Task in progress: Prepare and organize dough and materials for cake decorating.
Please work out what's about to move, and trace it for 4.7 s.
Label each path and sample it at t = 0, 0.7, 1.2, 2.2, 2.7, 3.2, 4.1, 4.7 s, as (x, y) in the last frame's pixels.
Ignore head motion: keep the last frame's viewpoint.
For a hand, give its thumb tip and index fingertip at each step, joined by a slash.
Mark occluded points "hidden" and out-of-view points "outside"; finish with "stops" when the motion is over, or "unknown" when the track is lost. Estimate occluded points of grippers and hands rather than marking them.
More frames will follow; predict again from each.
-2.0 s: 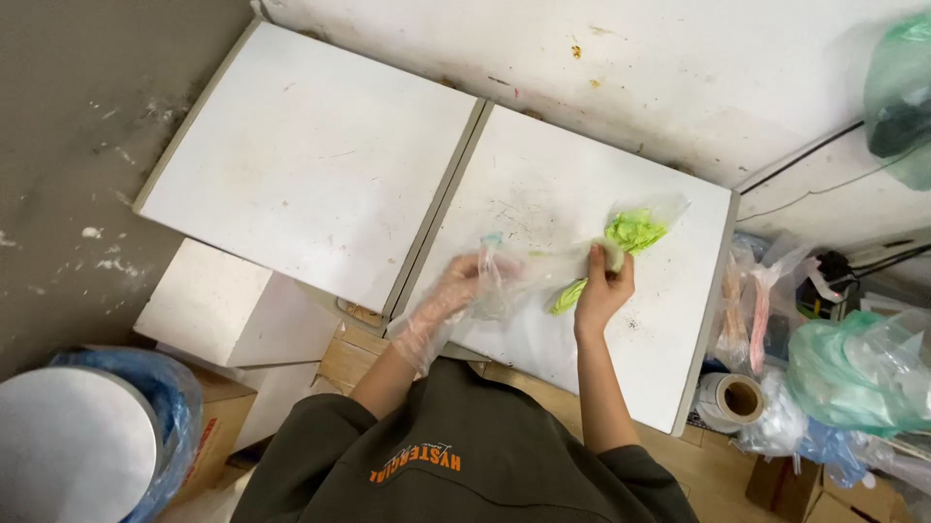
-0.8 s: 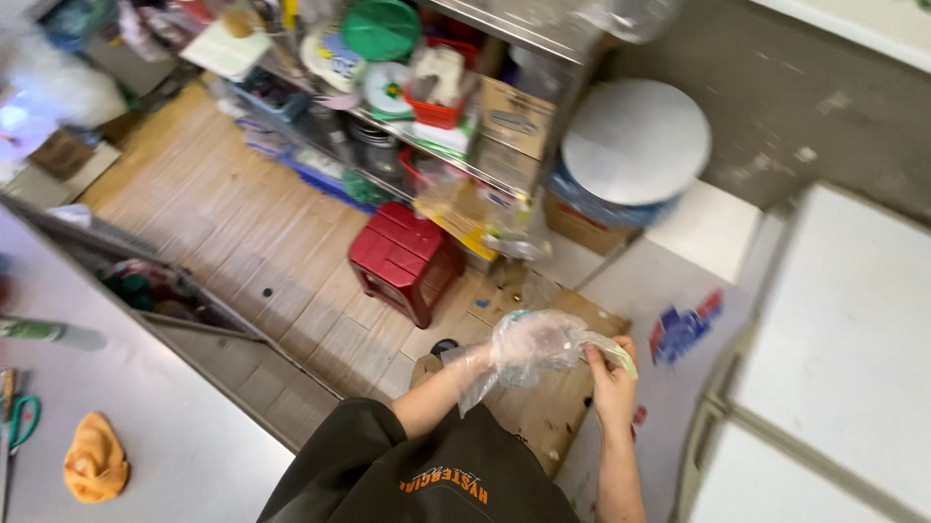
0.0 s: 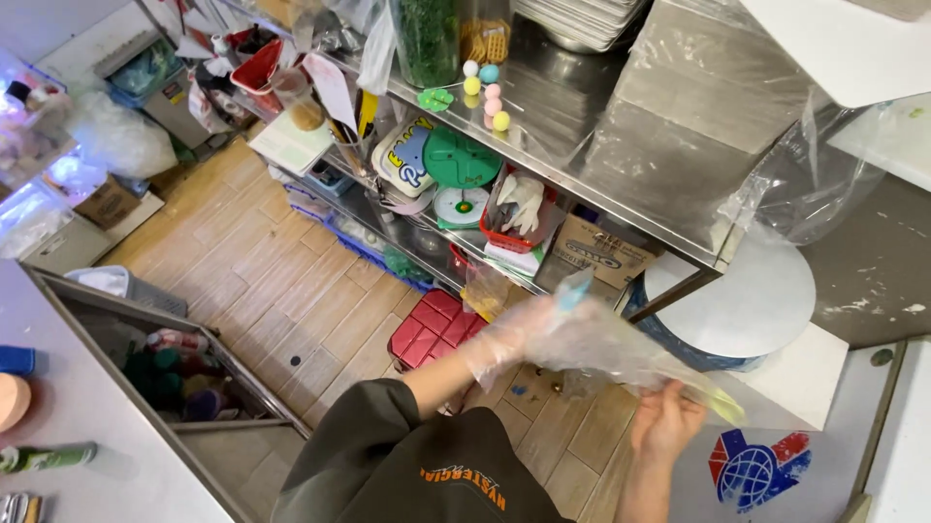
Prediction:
clear piping bag with pale tip: (640, 356) (779, 512) outside outside outside outside outside outside
left hand: (587, 334)/(610, 319) (587, 161)/(568, 110) outside outside outside outside outside outside
right hand: (677, 378)/(683, 374) outside outside outside outside outside outside outside

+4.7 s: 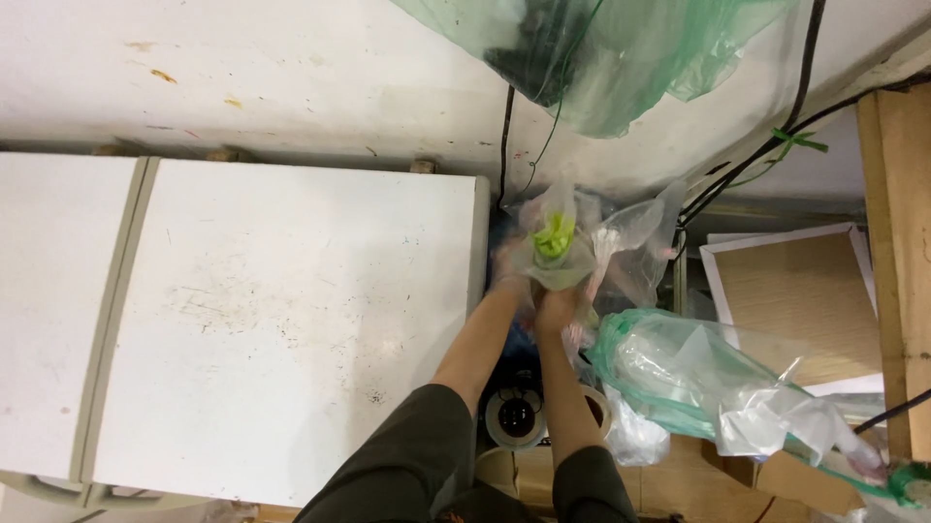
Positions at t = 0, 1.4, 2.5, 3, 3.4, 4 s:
piping bags with pink frosting: (618, 261) (634, 280) (634, 280) (634, 280) hidden hidden
left hand: (526, 235)/(539, 230) (575, 328)/(581, 333) (495, 479)/(517, 451) outside outside outside
right hand: (542, 291)/(562, 276) (559, 299)/(567, 285) outside outside outside outside

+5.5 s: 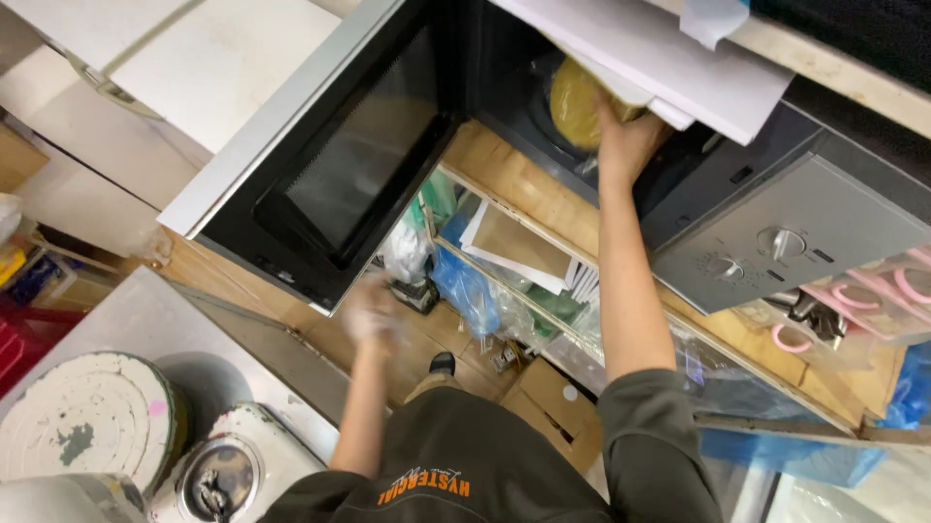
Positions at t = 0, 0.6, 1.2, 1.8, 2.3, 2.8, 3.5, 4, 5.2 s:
microwave door: (342, 153) (342, 153) (342, 153) (550, 196) (615, 147) (596, 154) stops
bagged yellow cake layer: (582, 102) (485, 232) (348, 267) (439, 278) (597, 271) (440, 279) (245, 215) (263, 179) (242, 88)
bagged brown cake layer: hidden hidden (612, 120) (658, 387) (662, 479) (531, 365) (322, 255) (324, 199) (302, 60)
left hand: (362, 288)/(379, 278) (463, 224)/(470, 237) (352, 260)/(338, 275) (420, 268)/(433, 261) (582, 262)/(584, 258) (420, 255)/(432, 254) (210, 210)/(230, 222) (228, 172)/(244, 184) (310, 105)/(321, 94)
right hand: (596, 91)/(661, 88) (605, 148)/(646, 124) (707, 124)/(697, 113) (738, 433)/(729, 418) outside (587, 367)/(585, 361) (341, 233)/(343, 235) (327, 168)/(331, 172) (485, 260)/(483, 260)

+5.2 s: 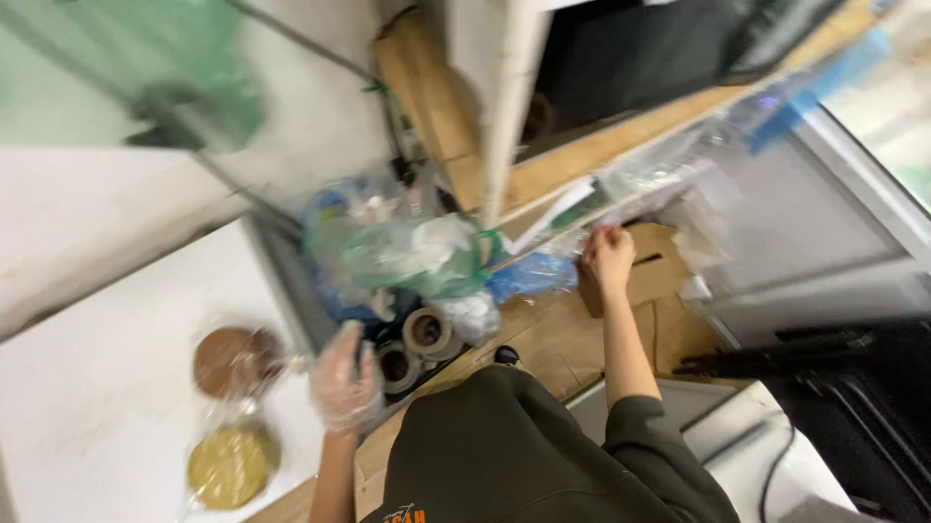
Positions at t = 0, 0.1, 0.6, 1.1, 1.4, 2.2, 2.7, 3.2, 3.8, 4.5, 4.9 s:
white square cake board: hidden hidden hidden (648, 182) (693, 300) (419, 335) outside (57, 427) (57, 427) (57, 427) hidden
left hand: (365, 348)/(356, 328) (437, 339)/(440, 325) (487, 321)/(487, 300) (520, 297)/(521, 281) (548, 320)/(550, 314) (279, 370)/(287, 370) outside outside outside outside outside
right hand: (598, 229)/(591, 232) (622, 202)/(620, 202) (620, 137)/(626, 135) (696, 193)/(701, 196) (794, 320)/(784, 322) (512, 352)/(497, 332) (324, 351)/(319, 351) (222, 480)/(225, 468) outside outside outside

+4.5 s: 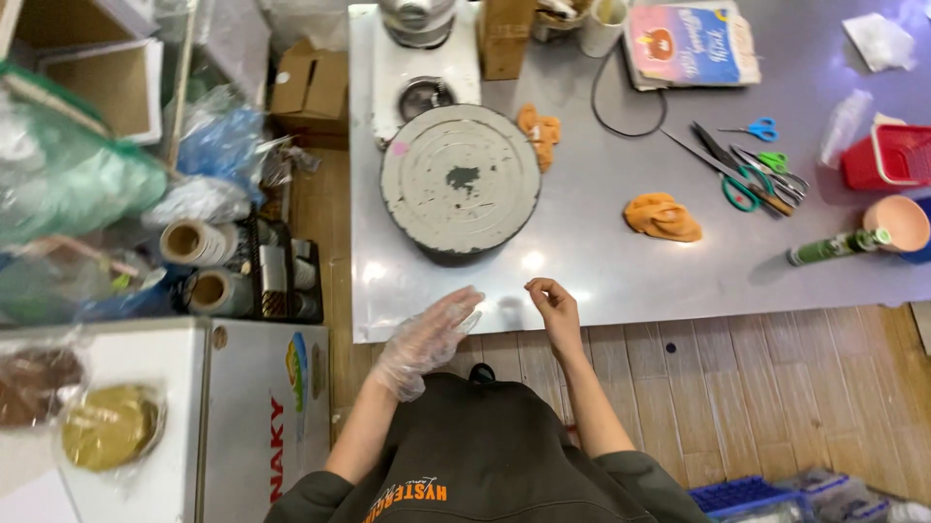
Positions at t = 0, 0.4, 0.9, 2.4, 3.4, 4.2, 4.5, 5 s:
orange cloth: (662, 218) (662, 218) (662, 218) (651, 179) (641, 181) (640, 229) (609, 205) (617, 241)
left hand: (445, 303)/(478, 289) (517, 235)/(547, 235) (557, 185)/(580, 196) (608, 183)/(610, 180) (680, 133)/(675, 108) (663, 235)/(671, 194) (646, 188)/(636, 174) (628, 218)/(617, 217)
right hand: (533, 285)/(531, 290) (552, 262)/(548, 260) (605, 202)/(604, 191) (665, 174)/(669, 172) (669, 172)/(655, 154) (666, 225)/(658, 178) (666, 192)/(701, 134) (644, 219)/(662, 212)

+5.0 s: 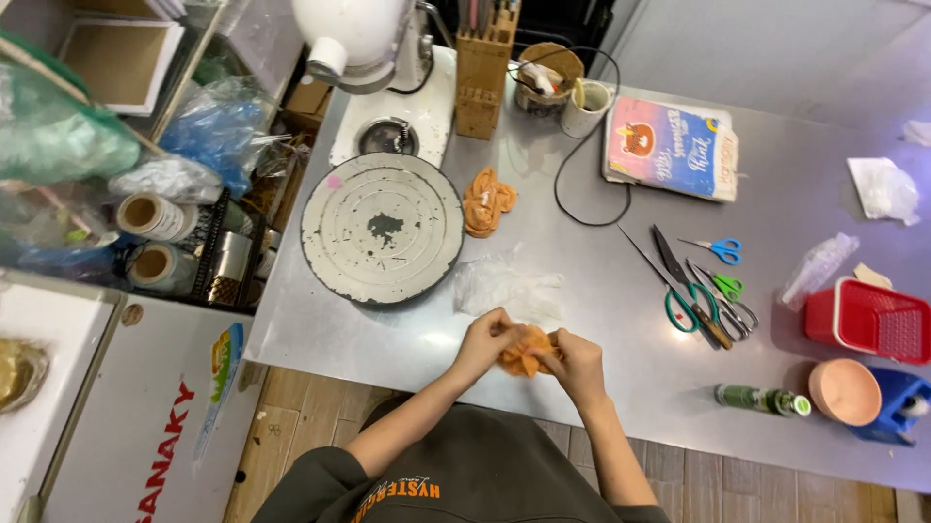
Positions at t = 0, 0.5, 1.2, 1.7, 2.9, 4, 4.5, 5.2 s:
bagged yellow cake layer: (15, 373) (15, 373) (15, 373) (15, 373) (15, 373) outside (4, 369) outside
orange cloth: (527, 350) (598, 313) (598, 313) hidden hidden hidden hidden hidden
long serrated knife: (662, 275) (640, 274) (536, 283) (184, 327) outside outside outside outside
clear plastic glove: (509, 291) (509, 291) (467, 316) (153, 386) outside outside stops
left hand: (523, 338)/(515, 333) (429, 282)/(484, 278) (471, 335)/(462, 318) (243, 397)/(239, 390) outside outside outside outside
right hand: (530, 349)/(551, 345) (665, 309)/(674, 301) (531, 327)/(532, 340) (247, 387)/(266, 379) outside outside outside outside

